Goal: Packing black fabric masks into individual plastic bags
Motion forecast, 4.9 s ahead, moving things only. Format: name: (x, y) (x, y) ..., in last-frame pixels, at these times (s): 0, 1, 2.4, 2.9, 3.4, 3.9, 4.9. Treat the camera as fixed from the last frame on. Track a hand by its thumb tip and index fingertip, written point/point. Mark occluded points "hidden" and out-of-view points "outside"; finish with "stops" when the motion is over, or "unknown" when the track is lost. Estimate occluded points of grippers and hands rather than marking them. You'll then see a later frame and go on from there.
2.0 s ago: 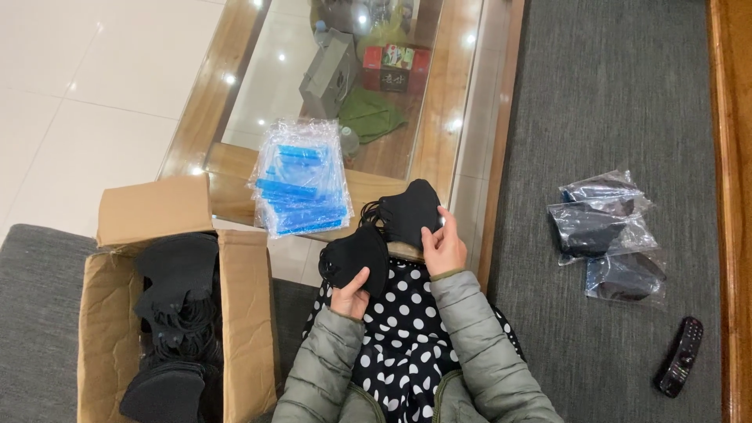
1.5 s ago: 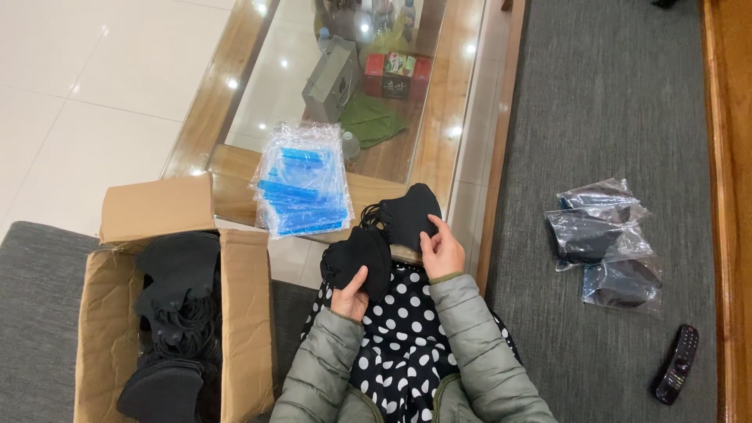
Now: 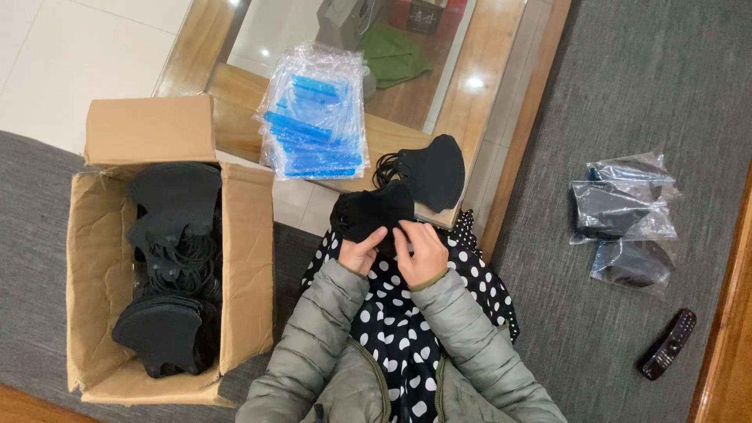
black fabric mask: (378, 208) (432, 171) (434, 173) (434, 173) (434, 173) hidden hidden
black fabric mask: hidden hidden hidden hidden (376, 210) (427, 169) (431, 172)
left hand: (388, 227)/(370, 202) (377, 223)/(364, 202) (401, 239)/(384, 211) (402, 235)/(385, 211) (385, 228)/(371, 208) (374, 223)/(366, 202) (380, 229)/(375, 207)
right hand: (396, 228)/(396, 223) (447, 191)/(465, 174) (407, 212)/(413, 184) (399, 216)/(404, 216) (408, 219)/(410, 212) (439, 196)/(457, 178) (436, 193)/(430, 188)

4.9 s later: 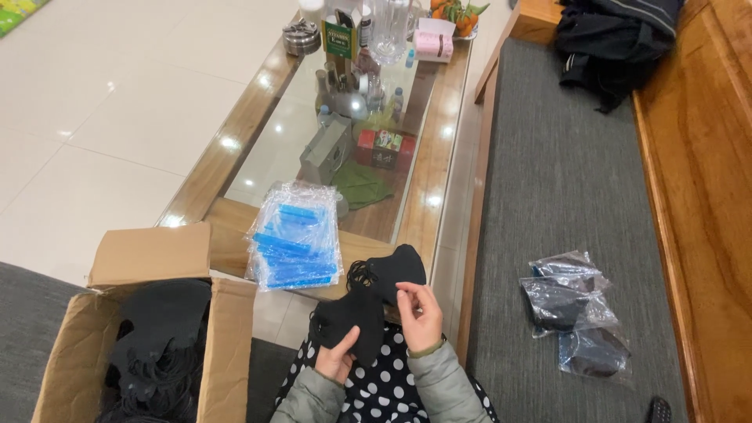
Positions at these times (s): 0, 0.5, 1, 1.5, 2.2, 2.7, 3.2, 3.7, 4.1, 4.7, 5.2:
black fabric mask: hidden hidden hidden (353, 316) (397, 271) (395, 271) (396, 272) (401, 269) stops
black fabric mask: hidden hidden hidden hidden hidden hidden hidden hidden hidden (352, 313) (376, 287)
right hand: (402, 291)/(396, 286) (377, 306)/(377, 288) (367, 321)/(371, 313) (380, 310)/(375, 303) (409, 286)/(419, 275) (409, 287)/(413, 274) (415, 285)/(416, 274) (374, 306)/(377, 286) (376, 305)/(375, 288) (369, 332)/(371, 325) (396, 298)/(399, 293)

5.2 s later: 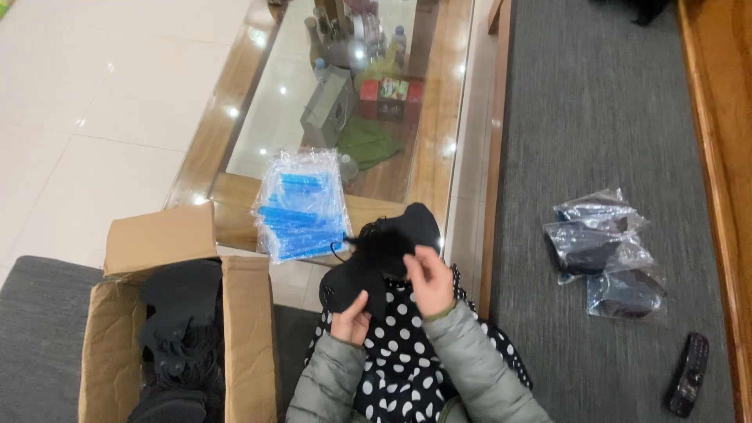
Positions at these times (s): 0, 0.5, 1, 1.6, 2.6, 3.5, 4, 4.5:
stack of black fabric masks: (351, 289) (350, 283) (353, 286) (367, 291) (366, 294) (350, 282) (353, 282) (358, 285)
black fabric mask: (383, 251) (407, 234) (407, 235) (406, 234) (406, 234) hidden hidden hidden
left hand: (364, 294)/(357, 274) (361, 291)/(352, 278) (362, 296)/(353, 275) (377, 300)/(365, 276) (392, 299)/(371, 273) (361, 289)/(353, 275) (364, 290)/(354, 273) (368, 289)/(355, 274)
right hand: (407, 260)/(409, 254) (425, 247)/(431, 237) (421, 249)/(423, 236) (426, 250)/(425, 238) (384, 272)/(384, 269) (412, 248)/(414, 244) (419, 247)/(433, 230) (416, 248)/(423, 236)

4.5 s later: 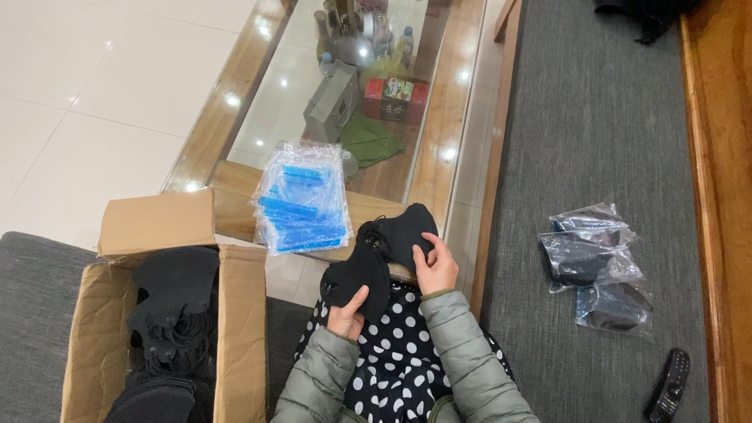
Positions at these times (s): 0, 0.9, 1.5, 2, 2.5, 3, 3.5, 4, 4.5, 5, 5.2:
black fabric mask: hidden hidden hidden (359, 277) (406, 234) stops
left hand: (365, 285)/(354, 269) (387, 297)/(367, 268) (384, 291)/(366, 268) (378, 292)/(360, 270) (365, 287)/(352, 269) (367, 290)/(353, 269) (368, 290)/(355, 270) (375, 291)/(357, 270) (387, 297)/(364, 268) (374, 287)/(359, 268) (371, 286)/(358, 268)
right hand: (416, 248)/(423, 236) (390, 263)/(390, 250) (379, 279)/(382, 274) (388, 275)/(385, 266) (426, 245)/(429, 239) (422, 246)/(432, 233) (421, 245)/(426, 232) (416, 249)/(415, 240) (388, 266)/(387, 260) (374, 291)/(379, 283) (376, 291)/(378, 285)

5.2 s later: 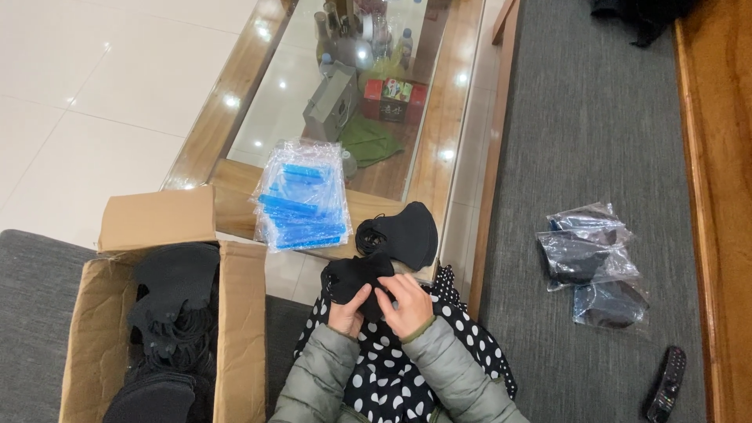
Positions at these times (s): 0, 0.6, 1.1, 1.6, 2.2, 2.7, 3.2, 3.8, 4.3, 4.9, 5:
black fabric mask: (362, 275) (402, 232) (405, 233) (405, 232) (406, 232) (406, 232) (406, 232) (406, 232) hidden hidden hidden
black fabric mask: hidden hidden hidden hidden hidden hidden hidden (362, 272) (404, 229) stops
left hand: (370, 283)/(357, 266) (365, 285)/(354, 268) (364, 287)/(351, 269) (365, 285)/(350, 267) (377, 289)/(356, 266) (382, 295)/(364, 268) (381, 294)/(369, 274) (377, 290)/(363, 268) (373, 294)/(355, 270) stops
right hand: (376, 288)/(377, 281) (421, 241)/(425, 234) (425, 238)/(434, 224) (409, 249)/(417, 232) (405, 256)/(407, 241) (388, 269)/(384, 252) (384, 271)/(380, 264) (386, 280)/(378, 274) (418, 242)/(428, 229) (421, 240)/(427, 217) (422, 240)/(428, 216)

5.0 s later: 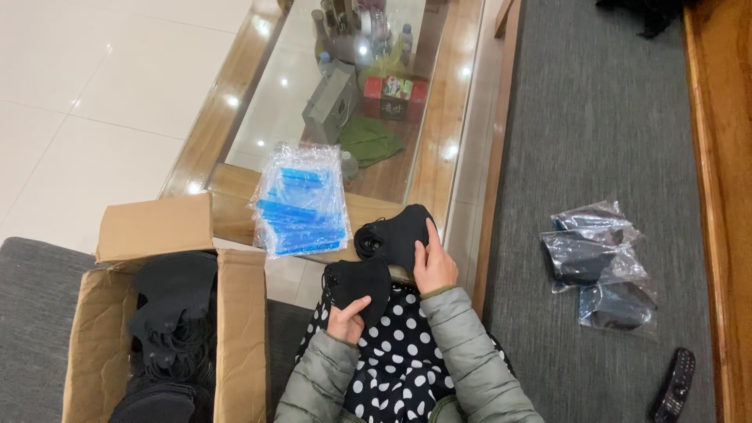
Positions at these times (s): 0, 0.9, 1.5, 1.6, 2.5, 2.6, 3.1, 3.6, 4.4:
left hand: (371, 297)/(351, 271) (371, 295)/(361, 270) (378, 300)/(369, 275) (377, 298)/(370, 274) (367, 292)/(353, 270) (362, 292)/(349, 272) (366, 293)/(349, 270) (368, 295)/(359, 270) (378, 298)/(365, 270)
right hand: (422, 243)/(428, 219) (371, 284)/(382, 256) (382, 278)/(380, 265) (379, 281)/(379, 274) (410, 255)/(412, 243) (416, 248)/(423, 235) (417, 250)/(431, 226) (414, 251)/(416, 234) (386, 269)/(390, 248)

